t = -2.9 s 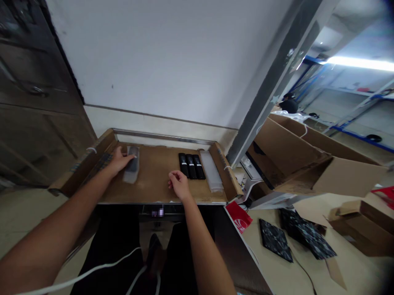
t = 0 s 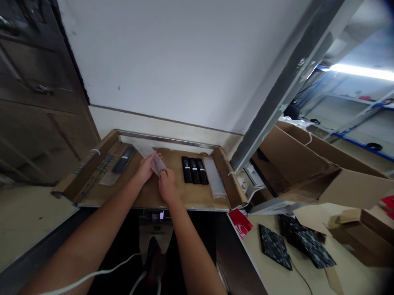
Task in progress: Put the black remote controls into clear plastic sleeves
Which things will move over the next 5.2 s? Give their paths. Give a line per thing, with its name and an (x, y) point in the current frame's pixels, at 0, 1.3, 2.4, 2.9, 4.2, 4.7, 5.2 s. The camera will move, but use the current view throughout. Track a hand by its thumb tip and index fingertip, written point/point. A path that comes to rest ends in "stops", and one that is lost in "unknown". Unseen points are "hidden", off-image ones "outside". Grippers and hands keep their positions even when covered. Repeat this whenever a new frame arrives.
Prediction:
black remote control: (187, 170) (175, 169) (167, 177) (164, 184) (168, 179) (171, 182) (170, 186)
clear plastic sleeve: (150, 157) (141, 161) (131, 163) (132, 163) (141, 160) (147, 162) (149, 161)
left hand: (156, 155)/(157, 153) (150, 159)/(150, 156) (133, 155)/(138, 157) (128, 156)/(135, 155) (159, 164)/(163, 162) (165, 167)/(169, 168) (166, 167)/(169, 170)
right hand: (162, 177)/(157, 175) (173, 176)/(178, 166) (170, 182)/(171, 185) (169, 186)/(171, 190) (170, 180)/(171, 184) (169, 184)/(178, 165) (164, 186)/(165, 167)

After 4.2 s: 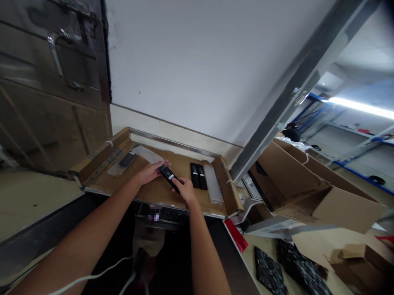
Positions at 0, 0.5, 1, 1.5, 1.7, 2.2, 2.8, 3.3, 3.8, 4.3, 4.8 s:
clear plastic sleeve: (148, 156) (153, 158) (156, 158) (170, 159) (172, 161) (171, 159) (169, 158) (169, 161) (171, 161) (174, 164) (175, 164)
left hand: (164, 163)/(167, 161) (169, 166)/(172, 168) (170, 166)/(172, 170) (171, 169)/(168, 171) (171, 170)/(169, 173) (171, 176)/(168, 179) (169, 174)/(167, 177) (169, 176)/(167, 179) stops
right hand: (173, 178)/(172, 184) (170, 182)/(181, 167) (166, 183)/(169, 166) (170, 178)/(179, 172) (170, 178)/(179, 175) (180, 172)/(179, 180) (177, 175)/(178, 180) (172, 183)/(177, 180) (169, 186)/(177, 183) (167, 190)/(178, 189) (166, 196)/(176, 191)

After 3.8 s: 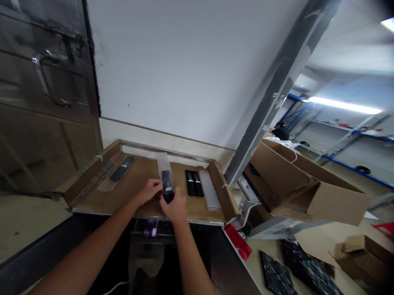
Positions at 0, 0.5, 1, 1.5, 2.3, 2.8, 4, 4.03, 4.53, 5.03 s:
black remote control: (167, 187) (168, 189) (167, 188) (168, 187) (164, 179) (162, 177) (156, 181) stops
clear plastic sleeve: (164, 170) (168, 173) (168, 173) (168, 179) (163, 174) (160, 173) (153, 179) (153, 180) (153, 179) (158, 180)
left hand: (162, 188)/(161, 191) (163, 190)/(161, 193) (164, 189)/(160, 193) (164, 189)/(160, 193) (161, 185)/(157, 190) (162, 183)/(157, 188) (152, 174)/(156, 169) (152, 175)/(156, 169) (148, 177)/(156, 169) (147, 174)/(155, 169)
right hand: (163, 197)/(171, 193) (162, 201)/(173, 199) (161, 209)/(171, 201) (168, 202)/(170, 204) (167, 197)/(169, 199) (166, 191)/(169, 187) (166, 192)/(169, 188) (166, 192)/(168, 188) (170, 186)/(171, 183) (170, 185)/(170, 181)

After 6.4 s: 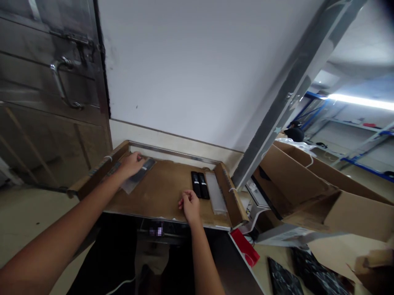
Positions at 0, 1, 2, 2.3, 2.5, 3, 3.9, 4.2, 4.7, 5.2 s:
black remote control: (196, 184) (196, 184) (196, 184) (196, 184) (195, 183) (190, 183) (181, 171) (179, 163) (178, 169) (175, 161)
clear plastic sleeve: (215, 193) (214, 190) (181, 173) (163, 176) (163, 176) (163, 177) (167, 166) (160, 161) (152, 159) (153, 156)
left hand: (144, 160)/(143, 156) (160, 187)/(163, 185) (169, 177)/(172, 183) (166, 176)/(172, 178) (167, 174)/(171, 173) (168, 175)/(171, 173) (172, 165)/(173, 161) (165, 156)/(163, 153) (151, 150)/(151, 149) (154, 151)/(156, 151)
right hand: (182, 192)/(183, 193) (209, 204)/(212, 197) (175, 198)/(170, 190) (166, 200)/(160, 190) (185, 199)/(190, 186) (188, 189)/(194, 189) (181, 178)/(183, 175) (184, 164)/(186, 162) (190, 160)/(188, 162) (187, 159)/(186, 161)

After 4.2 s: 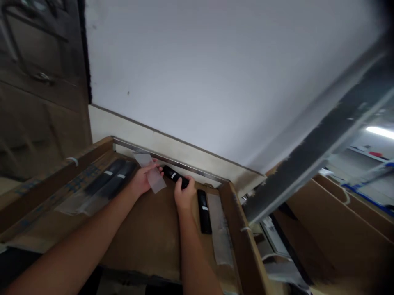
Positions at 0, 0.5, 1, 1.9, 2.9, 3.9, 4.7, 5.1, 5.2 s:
black remote control: (175, 176) (173, 184) (171, 172) (165, 175) (170, 190) (172, 192) (173, 196) (169, 216) (168, 215)
clear plastic sleeve: (150, 172) (139, 166) (141, 163) (141, 162) (158, 163) (160, 169) (161, 173) (161, 185) (157, 183)
left hand: (157, 165)/(156, 160) (140, 155)/(141, 153) (144, 155)/(146, 156) (153, 162)/(152, 159) (164, 166)/(164, 168) (164, 167)/(165, 170) (171, 181)/(172, 179) (172, 198)/(172, 193) (170, 195)/(170, 189)
right hand: (181, 179)/(184, 176) (190, 175)/(188, 176) (187, 173)/(185, 174) (178, 177)/(175, 174) (171, 173)/(164, 180) (171, 176)/(169, 178) (174, 183)/(170, 187) (174, 205)/(171, 209) (173, 209)/(171, 206)

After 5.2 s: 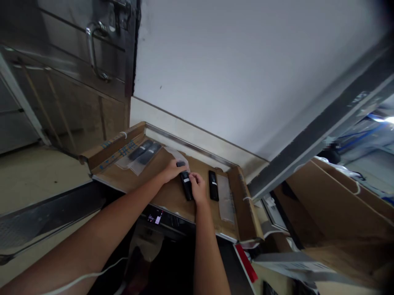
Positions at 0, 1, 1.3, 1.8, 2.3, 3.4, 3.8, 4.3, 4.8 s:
clear plastic sleeve: (179, 157) (188, 159) (188, 159) (188, 160) (189, 160) stops
left hand: (188, 167)/(187, 164) (190, 172)/(189, 166) (188, 173)/(189, 168) (187, 174)/(188, 169) stops
right hand: (190, 176)/(188, 175) (188, 180)/(194, 177) stops

